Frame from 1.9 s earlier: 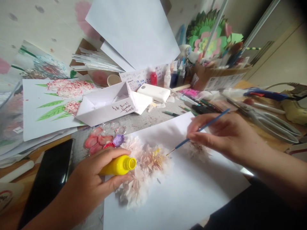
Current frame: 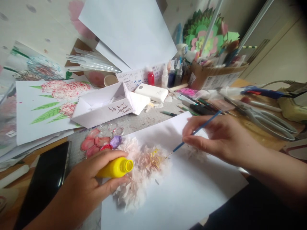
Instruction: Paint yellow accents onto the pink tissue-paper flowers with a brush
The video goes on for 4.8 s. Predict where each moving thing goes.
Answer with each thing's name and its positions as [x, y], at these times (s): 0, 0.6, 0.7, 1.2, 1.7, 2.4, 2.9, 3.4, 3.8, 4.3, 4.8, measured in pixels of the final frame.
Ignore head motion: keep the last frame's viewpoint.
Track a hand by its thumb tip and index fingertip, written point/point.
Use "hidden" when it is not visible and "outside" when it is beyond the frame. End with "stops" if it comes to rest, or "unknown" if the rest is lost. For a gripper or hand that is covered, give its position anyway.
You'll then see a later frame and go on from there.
yellow paint bottle: [116, 167] [116, 167] [116, 167] [115, 168] [116, 168] [117, 168] [117, 169] [117, 168] [118, 169] [122, 173] [124, 176]
left hand: [125, 173]/[123, 157] [127, 172]/[124, 158] [127, 172]/[124, 157] [126, 172]/[124, 157] [127, 173]/[125, 158] [125, 173]/[125, 158] [126, 173]/[126, 158] [127, 175]/[125, 159] [127, 173]/[125, 159] [128, 179]/[131, 162] [131, 188]/[131, 168]
right hand: [181, 142]/[186, 142] [180, 143]/[186, 142] [179, 144]/[185, 142] [183, 146]/[189, 145] [181, 147]/[187, 146] [183, 145]/[189, 148] [177, 143]/[187, 145] [177, 145]/[186, 146] [178, 143]/[187, 146] [208, 171]/[207, 173] unknown

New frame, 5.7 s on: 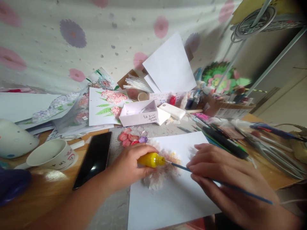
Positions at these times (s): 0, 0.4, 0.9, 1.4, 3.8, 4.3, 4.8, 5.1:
yellow paint bottle: [151, 160] [151, 161] [149, 163] [149, 160] [143, 157] stops
thin blue paintbrush: [216, 181] [210, 160] [207, 163] [217, 155] [213, 153] stops
left hand: [155, 169]/[157, 155] [154, 170]/[157, 155] [155, 172]/[156, 158] [154, 167]/[154, 154] [151, 163]/[145, 152] unknown
right hand: [196, 174]/[192, 178] [194, 161]/[197, 164] [189, 163]/[193, 169] [211, 152]/[208, 156] [198, 154]/[202, 158] stops

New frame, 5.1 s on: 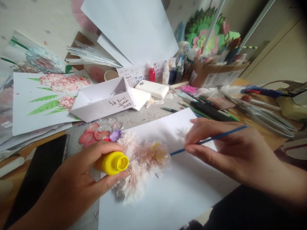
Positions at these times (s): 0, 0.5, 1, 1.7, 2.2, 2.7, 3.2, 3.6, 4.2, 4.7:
thin blue paintbrush: [207, 141] [207, 141] [229, 152] [215, 178] [213, 180] [215, 179] [219, 177] [222, 178] [221, 177] [220, 170]
left hand: [125, 167]/[117, 154] [122, 168]/[116, 152] [124, 165]/[120, 153] [125, 167]/[124, 153] stops
right hand: [186, 149]/[190, 151] [185, 150]/[193, 155] [194, 157]/[197, 162] [198, 177]/[189, 182] [195, 178]/[188, 183] [196, 178]/[188, 184] [195, 178]/[189, 184] [193, 179]/[191, 186] [191, 179]/[190, 185] [190, 175]/[191, 179]

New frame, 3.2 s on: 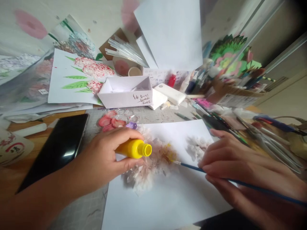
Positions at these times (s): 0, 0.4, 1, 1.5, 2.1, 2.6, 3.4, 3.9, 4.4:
yellow paint bottle: [133, 148] [133, 148] [132, 148] [133, 149] [133, 149] [133, 149] [137, 155] [135, 156] [133, 154]
thin blue paintbrush: [237, 183] [241, 185] [241, 183] [240, 176] [238, 175] [232, 172] [223, 172] [225, 213] [247, 175]
right hand: [209, 180]/[207, 183] [208, 181]/[209, 185] [207, 181]/[210, 183] [207, 177]/[212, 178] [207, 176]/[210, 176] [205, 175]/[209, 176] [201, 177]/[200, 176] [191, 196]/[187, 202] [204, 175]/[207, 175]

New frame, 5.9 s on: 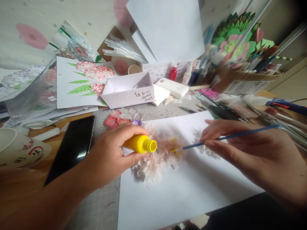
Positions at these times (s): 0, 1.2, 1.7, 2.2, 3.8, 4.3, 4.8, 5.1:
yellow paint bottle: [140, 144] [141, 144] [141, 144] [142, 144] [142, 143] [147, 145] [141, 143] [140, 142]
thin blue paintbrush: [225, 137] [227, 146] [222, 146] [221, 144] [226, 148] [229, 149] [232, 150] [234, 151]
left hand: [146, 149]/[146, 137] [146, 150]/[147, 139] [147, 151]/[148, 140] [147, 152]/[147, 140] [146, 151]/[147, 139] [151, 157]/[149, 140] [145, 150]/[145, 139] [145, 149]/[146, 137]
right hand: [204, 142]/[207, 148] [203, 152]/[209, 153] [199, 150]/[205, 154] [200, 149]/[203, 152] [206, 152]/[206, 153] unknown

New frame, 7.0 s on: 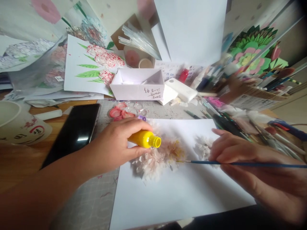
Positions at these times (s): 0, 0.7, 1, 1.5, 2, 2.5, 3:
yellow paint bottle: [144, 139] [141, 139] [141, 138] [140, 139] [140, 139] [144, 147] [147, 149]
thin blue paintbrush: [242, 164] [241, 164] [247, 163] [246, 161] [243, 161] [276, 153] [260, 181]
left hand: [148, 146]/[151, 136] [146, 145]/[148, 133] [147, 146]/[146, 134] [147, 146]/[145, 133] [147, 146]/[145, 133] [145, 149]/[151, 140] [145, 151]/[153, 143]
right hand: [219, 168]/[218, 166] [218, 167]/[222, 169] [221, 166]/[225, 169] [225, 163]/[229, 169] [222, 163]/[226, 167] [241, 155]/[252, 157] [221, 180]/[225, 184]

